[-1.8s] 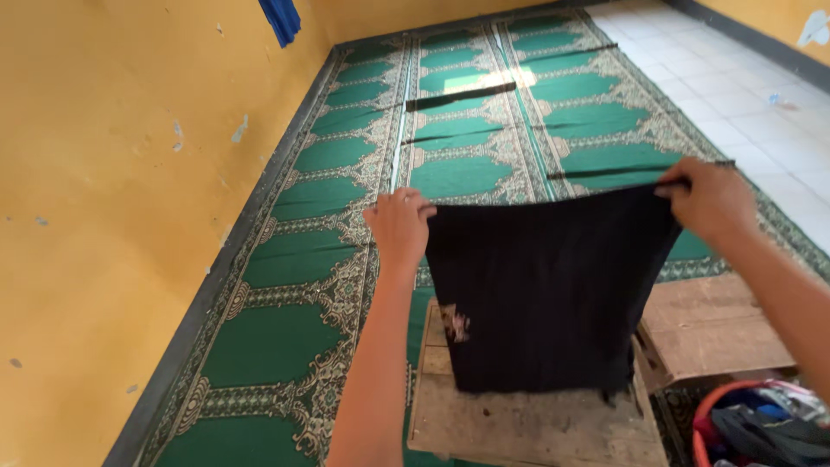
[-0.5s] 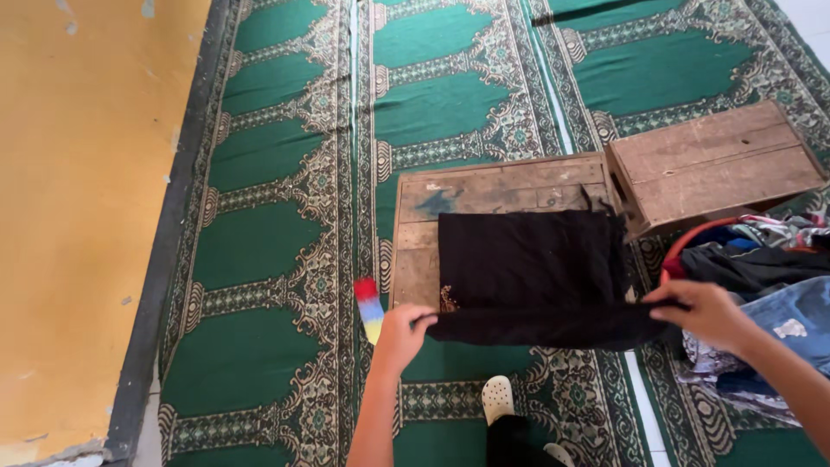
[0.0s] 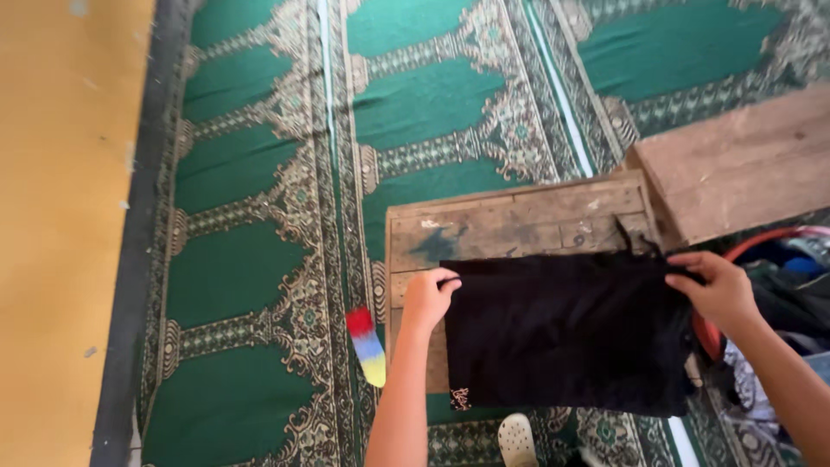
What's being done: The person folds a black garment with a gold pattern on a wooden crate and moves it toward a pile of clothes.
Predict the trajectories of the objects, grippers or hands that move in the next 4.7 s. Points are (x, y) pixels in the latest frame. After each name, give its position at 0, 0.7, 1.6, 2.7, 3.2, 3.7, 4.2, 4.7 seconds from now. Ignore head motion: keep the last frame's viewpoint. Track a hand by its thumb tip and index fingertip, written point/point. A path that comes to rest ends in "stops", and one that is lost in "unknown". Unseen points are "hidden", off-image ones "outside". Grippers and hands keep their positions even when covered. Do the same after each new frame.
black fringed garment with gold pattern: (568, 332) (570, 317) (570, 317) (570, 317) (580, 326) (578, 280) (548, 280) (560, 276)
left hand: (459, 281)/(455, 275) (540, 290)/(532, 257) (539, 327)/(521, 298) (494, 283)/(472, 261) (483, 285)/(464, 282) (466, 284)/(440, 259) (459, 366)/(460, 368) (555, 342)/(552, 327)
right hand: (668, 283)/(671, 264) (547, 297)/(544, 264) (605, 347)/(606, 313) (622, 268)/(645, 235) (636, 289)/(643, 277) (694, 265)/(685, 221) (674, 358)/(651, 343) (594, 332)/(587, 306)

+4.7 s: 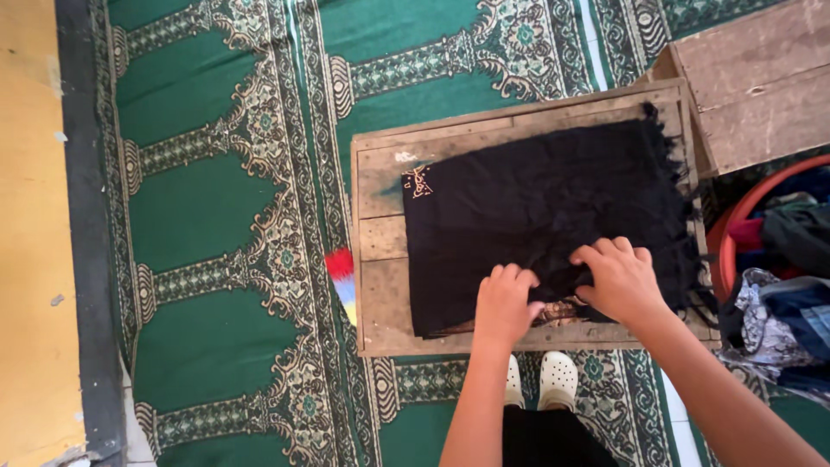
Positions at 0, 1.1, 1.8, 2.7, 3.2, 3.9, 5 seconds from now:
black fringed garment with gold pattern: (547, 227) (543, 231) (548, 230) (548, 230) (548, 230) (556, 227) (555, 209)
left hand: (536, 303)/(533, 288) (610, 312)/(609, 252) (591, 264)/(587, 219) (589, 252)/(578, 211) (557, 188)/(541, 150) (553, 192)/(540, 151) (551, 192)/(539, 150)
right hand: (581, 290)/(575, 261) (677, 263)/(693, 263) (581, 253)/(585, 219) (703, 218)/(741, 187) (587, 172)/(598, 135) (623, 132)/(646, 132) (705, 127)/(735, 111)

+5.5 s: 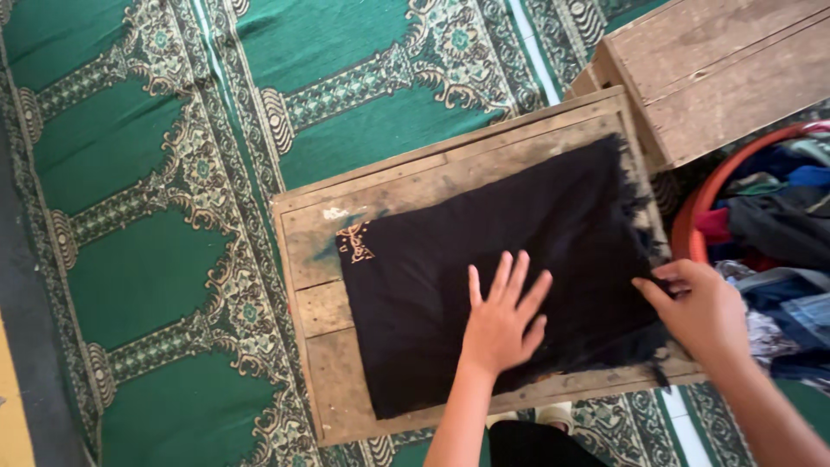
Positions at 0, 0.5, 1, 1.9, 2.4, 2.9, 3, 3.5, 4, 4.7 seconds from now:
black fringed garment with gold pattern: (499, 279) (500, 290) (502, 297) (502, 297) (502, 297) (502, 297) (502, 297) (502, 297) (505, 299) (490, 300)
left hand: (542, 317)/(544, 271) (577, 375)/(596, 345) (590, 361)/(599, 324) (485, 338)/(470, 300) (478, 308)/(459, 266) (328, 288)/(284, 266) (368, 296)/(326, 266) (429, 292)/(397, 257) (375, 336)/(341, 337) (386, 346)/(345, 308)
right hand: (638, 290)/(660, 279) (653, 322)/(681, 322) (646, 337)/(652, 305) (497, 333)/(492, 292) (488, 327)/(481, 289) (480, 329)/(472, 288) (473, 325)/(467, 284) (552, 230)/(563, 179) (427, 297)/(436, 251) (398, 324)/(403, 277)

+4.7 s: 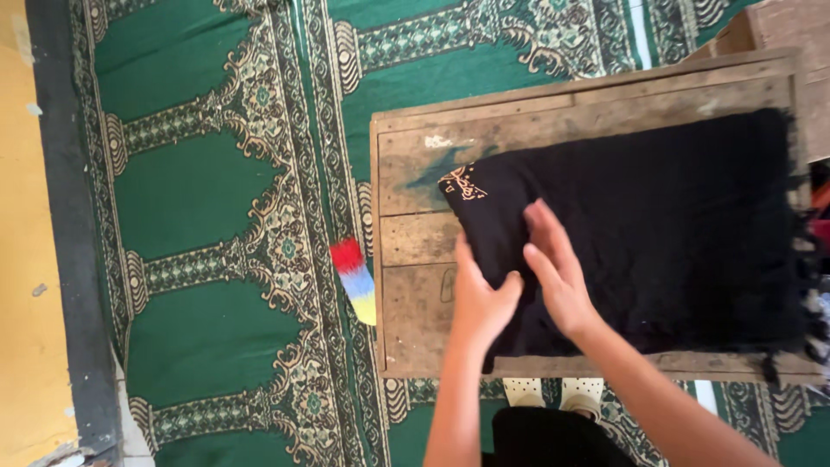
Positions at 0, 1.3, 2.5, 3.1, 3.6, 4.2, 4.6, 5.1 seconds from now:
black fringed garment with gold pattern: (622, 246) (739, 273) outside outside outside outside stops
left hand: (518, 270)/(472, 224) (684, 333)/(634, 312) outside outside/(790, 109) (794, 164)/(762, 162) outside outside outside
right hand: (533, 250)/(541, 203) (763, 330)/outside outside outside outside outside outside outside

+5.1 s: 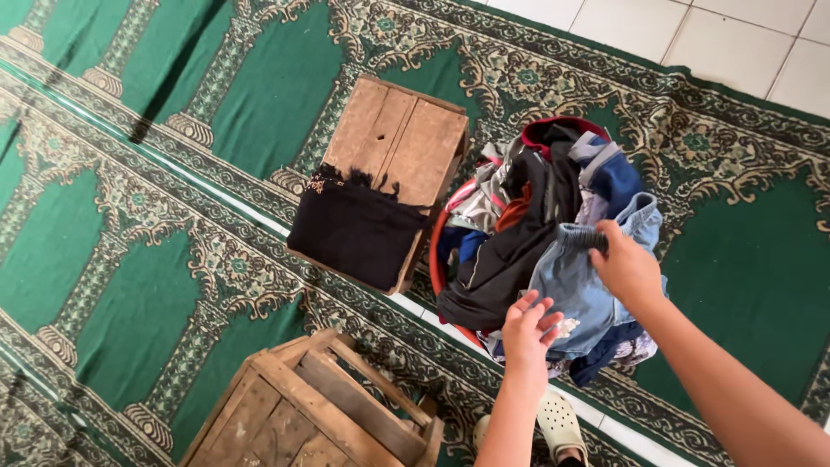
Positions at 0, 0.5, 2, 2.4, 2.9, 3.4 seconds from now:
light blue denim shorts: (590, 283) (576, 290) (525, 316) (464, 405) (401, 428) outside
left hand: (540, 306)/(536, 294) (558, 316)/(550, 302) (472, 439)/(477, 399) outside outside outside
right hand: (592, 256)/(602, 227) (592, 291)/(594, 271) (555, 425)/(541, 359) (461, 453)/(418, 434) (366, 428)/(307, 426) outside

